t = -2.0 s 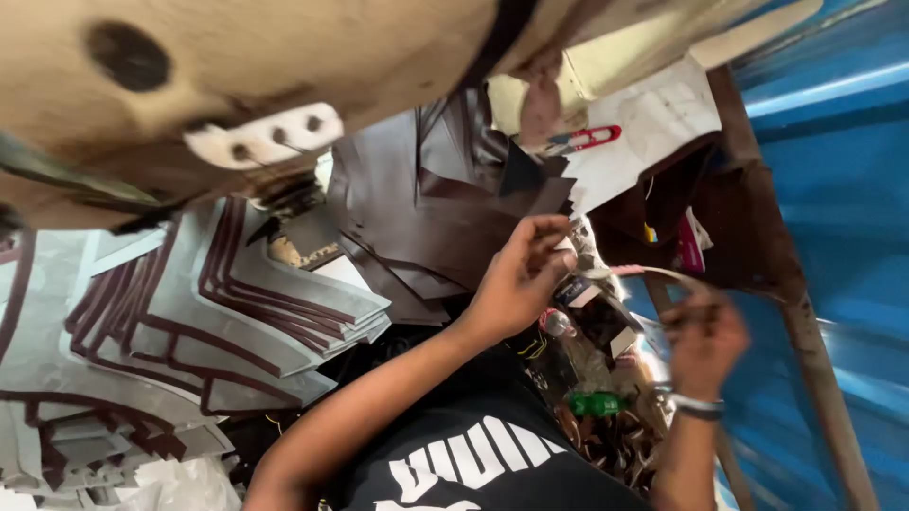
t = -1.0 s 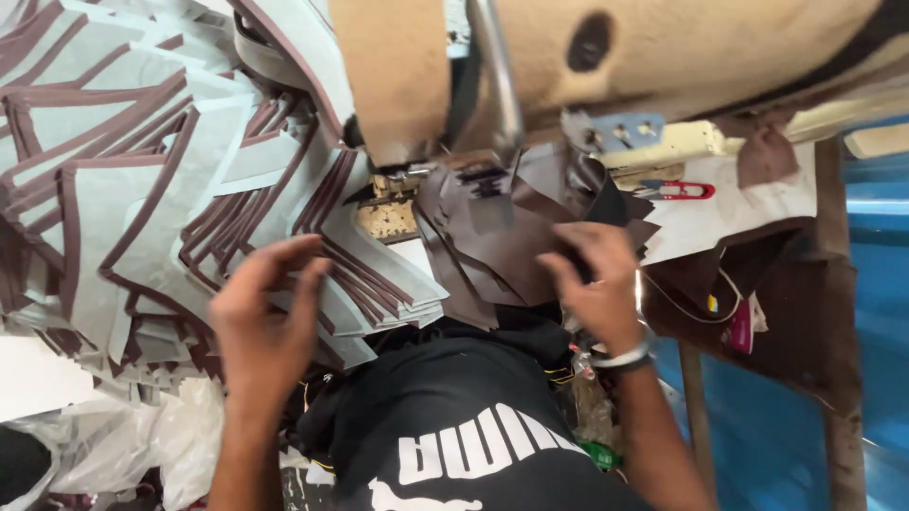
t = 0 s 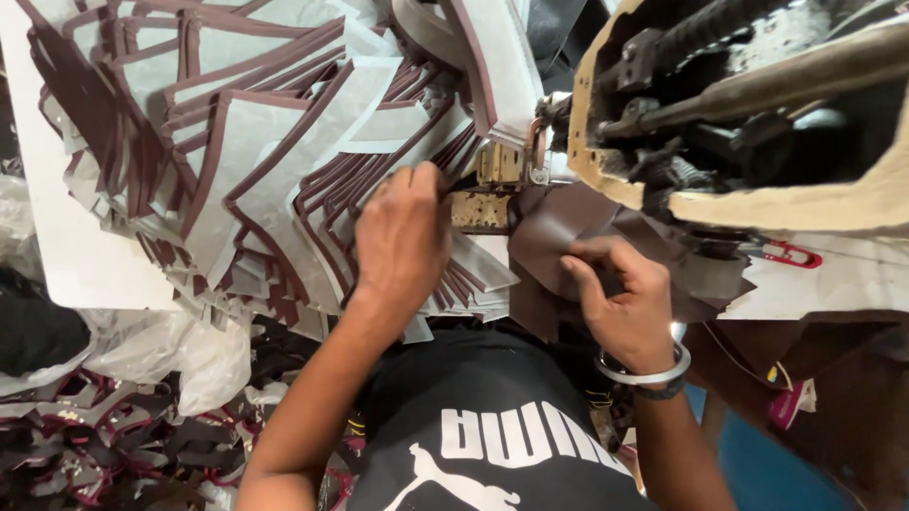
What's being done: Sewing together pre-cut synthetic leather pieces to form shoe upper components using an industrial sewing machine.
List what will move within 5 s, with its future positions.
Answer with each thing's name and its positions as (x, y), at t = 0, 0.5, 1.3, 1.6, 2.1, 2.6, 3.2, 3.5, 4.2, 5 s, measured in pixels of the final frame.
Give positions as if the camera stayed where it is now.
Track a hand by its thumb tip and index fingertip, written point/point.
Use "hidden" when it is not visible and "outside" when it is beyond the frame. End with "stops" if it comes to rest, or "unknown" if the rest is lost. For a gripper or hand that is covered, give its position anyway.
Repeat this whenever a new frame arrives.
grey L-shaped piece with maroon trim: (452, 234) (490, 261) (498, 298) (497, 318) (484, 289) (515, 210) (519, 153) (524, 100) (477, 30) (497, 51)
grey L-shaped piece with maroon trim: (256, 128) (256, 128) (256, 128) (256, 128) (256, 128) (256, 128) (256, 128) (256, 128) (256, 128) (361, 237)
dark brown leather piece: (565, 238) (535, 247) (525, 283) (519, 299) (504, 286) (533, 215) (514, 130) (502, 71) hidden hidden
dark brown leather piece: hidden hidden hidden hidden hidden hidden hidden hidden (570, 234) (506, 237)
left hand: (433, 206)/(429, 189) (463, 262)/(484, 250) (492, 275)/(492, 239) (521, 248)/(522, 213) (509, 185)/(509, 144) (506, 215)/(506, 181) (502, 174)/(486, 110) (484, 226)/(498, 198) (498, 106)/(485, 54) (352, 240)/(360, 243)
right hand: (572, 258)/(578, 247) (523, 282)/(516, 268) (522, 360)/(511, 342) (501, 383)/(501, 363) (500, 348)/(500, 331) (543, 257)/(542, 233) (532, 233)/(538, 220) (507, 256)/(508, 254) (561, 234)/(589, 231) (540, 269)/(540, 252)

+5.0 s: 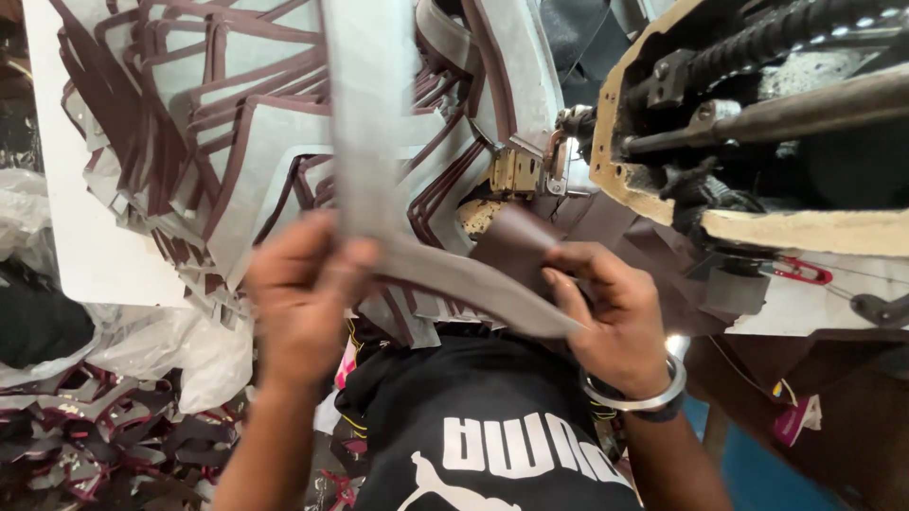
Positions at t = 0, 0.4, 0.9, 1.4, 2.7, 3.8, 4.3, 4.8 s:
grey L-shaped piece with maroon trim: (376, 241) (554, 255) (522, 292) (499, 289) (541, 147) (527, 51) stops
grey L-shaped piece with maroon trim: (270, 131) (270, 131) (270, 131) (270, 131) (270, 131) (261, 123) (395, 243) (521, 292)
dark brown leather piece: (518, 244) (522, 250) (546, 260) (522, 275) (563, 44) hidden hidden hidden
dark brown leather piece: hidden hidden hidden hidden hidden (600, 256) (512, 254) (546, 243)
left hand: (369, 245)/(375, 247) (520, 294)/(523, 264) (519, 273)/(529, 239) (520, 220)/(528, 178) (513, 189)/(507, 123) (384, 96)/(405, 48) (370, 241)/(370, 223) (522, 269)/(526, 238)
right hand: (551, 277)/(552, 261) (545, 298)/(554, 279) (538, 346)/(535, 336) (512, 358)/(510, 344) (538, 240)/(548, 233) (629, 254)/(643, 257) (549, 282)/(550, 270) (535, 349)/(534, 337)

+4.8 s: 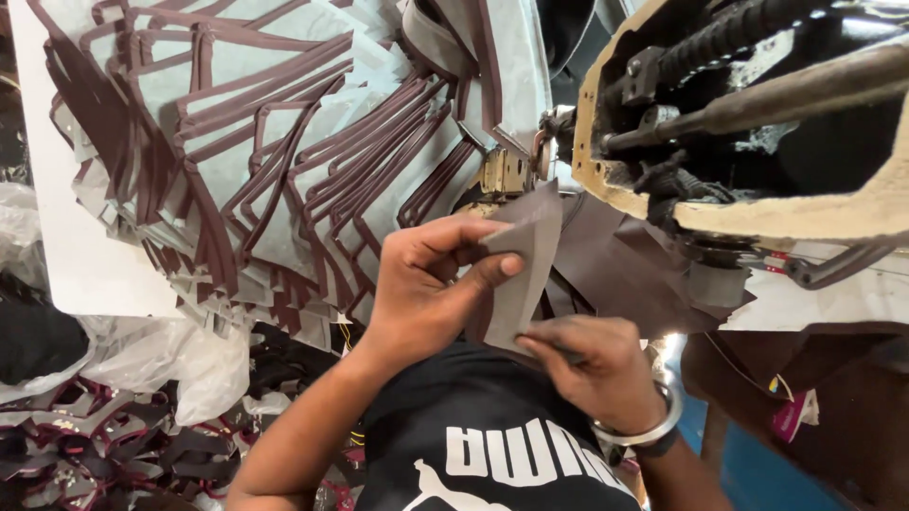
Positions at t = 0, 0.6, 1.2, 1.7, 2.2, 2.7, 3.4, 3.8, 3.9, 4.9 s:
grey L-shaped piece with maroon trim: (514, 291) (490, 296) (511, 206) (517, 112) (527, 81) (525, 20) (533, 50) stops
dark brown leather piece: (537, 241) (514, 280) (529, 210) (493, 58) (497, 44) hidden hidden hidden hidden hidden
dark brown leather piece: hidden hidden hidden hidden hidden (594, 252) (557, 242) (529, 239) (536, 240) (627, 249)
thick bundle of grey and maroon pieces: hidden hidden hidden hidden hidden hidden (374, 152) (374, 152) (374, 152) (417, 193)
left hand: (513, 266)/(516, 236) (516, 187)/(518, 165) (507, 212)/(508, 188) (508, 144)/(486, 86) (497, 223)/(511, 182) (525, 122)/(518, 61) (415, 203)/(417, 189) (378, 214)/(383, 176) (408, 210)/(378, 187) (427, 256)/(391, 182)
right hand: (529, 347)/(528, 335) (501, 361)/(502, 345) (540, 263)/(540, 243) (550, 209)/(555, 191) (517, 252)/(514, 253) (582, 263)/(618, 249) (568, 260)/(570, 250) (529, 260)/(532, 252) (542, 261)/(545, 253) (429, 270)/(426, 220)

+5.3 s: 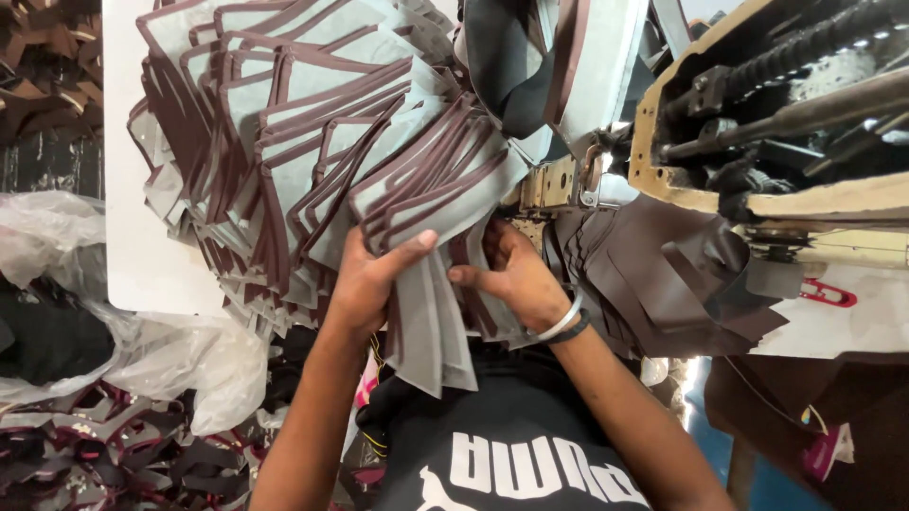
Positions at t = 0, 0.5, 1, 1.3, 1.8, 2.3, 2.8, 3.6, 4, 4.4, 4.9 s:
thick bundle of grey and maroon pieces: (433, 213) (420, 209) (428, 211) (439, 212) (465, 229) (458, 237) (446, 233) (449, 235) (434, 230) (453, 230) (524, 285)
left hand: (427, 240)/(420, 214) (393, 253)/(394, 210) (407, 247)/(395, 214) (427, 254)/(408, 222) (446, 302)/(422, 232) (473, 340)/(454, 255) (432, 309)/(433, 253) (441, 276)/(428, 232) (449, 258)/(422, 223) (435, 297)/(406, 254) (454, 319)/(437, 271)
right hand: (455, 278)/(459, 223) (457, 267)/(462, 217) (469, 288)/(481, 216) (474, 295)/(478, 219) (528, 292)/(484, 232) (482, 270)/(500, 206) (495, 274)/(484, 275) (485, 343)/(488, 309) (438, 403)/(470, 328) (501, 352)/(511, 329) (502, 393)/(502, 320)

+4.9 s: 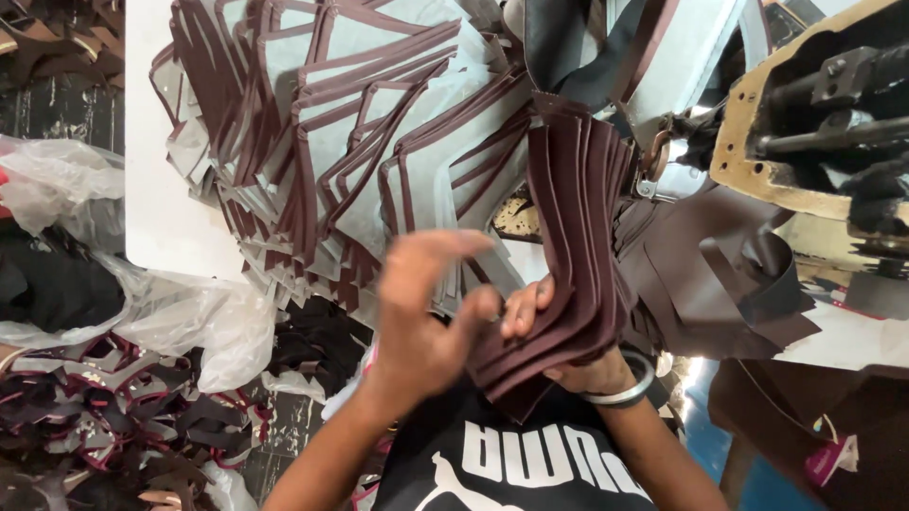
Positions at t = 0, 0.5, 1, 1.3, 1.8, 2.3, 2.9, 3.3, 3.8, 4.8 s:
thick bundle of grey and maroon pieces: (568, 263) (470, 188) (491, 185) (494, 192) (514, 216) (504, 230) (487, 247) (314, 139) (343, 117) (360, 115)
left hand: (497, 294)/(479, 242) (370, 222)/(322, 169) (376, 196)/(343, 109) (419, 214)/(407, 171) (399, 227)/(356, 169) (468, 286)/(441, 192) (480, 350)/(422, 210) (152, 201)/(144, 56) outside (491, 221)/(442, 156)
right hand: (533, 373)/(536, 299) (415, 301)/(435, 232) (445, 283)/(454, 217) (461, 285)/(458, 225) (555, 305)/(521, 211) (499, 370)/(475, 301) (466, 352)/(463, 285) (271, 341)/(275, 240) (378, 223)/(399, 170) (479, 299)/(504, 228)

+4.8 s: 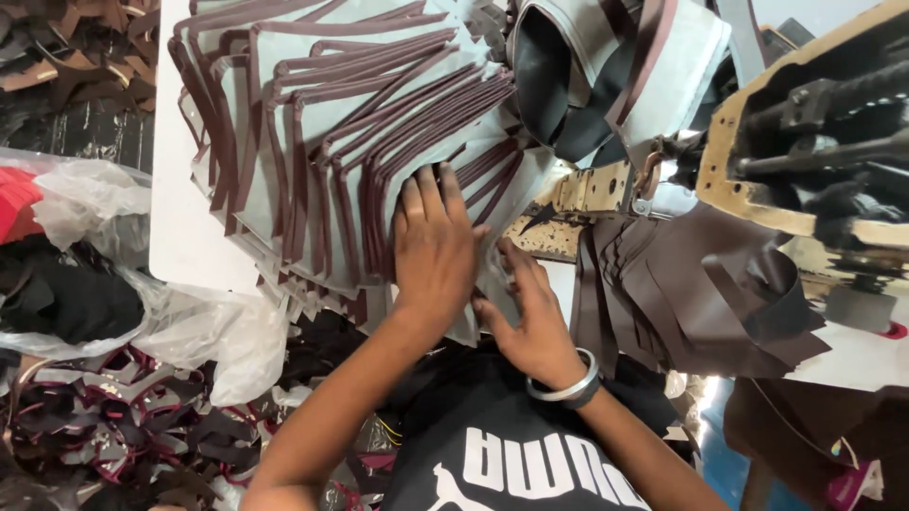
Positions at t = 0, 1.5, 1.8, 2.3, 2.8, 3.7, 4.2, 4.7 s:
small bundle of grey and maroon pieces: (497, 213) (530, 241) (581, 285) (496, 244) (511, 235) (508, 239) (513, 262) (273, 169)
left hand: (493, 231)/(445, 168) (486, 205)/(503, 185) (499, 245)/(483, 204) (410, 334)/(471, 234) (481, 280)/(485, 228) (512, 374)/(467, 215) (531, 403)/(509, 243) (322, 209)/(237, 66)
right hand: (479, 308)/(506, 238) (504, 304)/(502, 264) (581, 360)/(562, 320) (515, 285)/(496, 243) (469, 345)/(488, 242) (502, 345)/(495, 274) (479, 368)/(482, 294) (444, 364)/(456, 279)

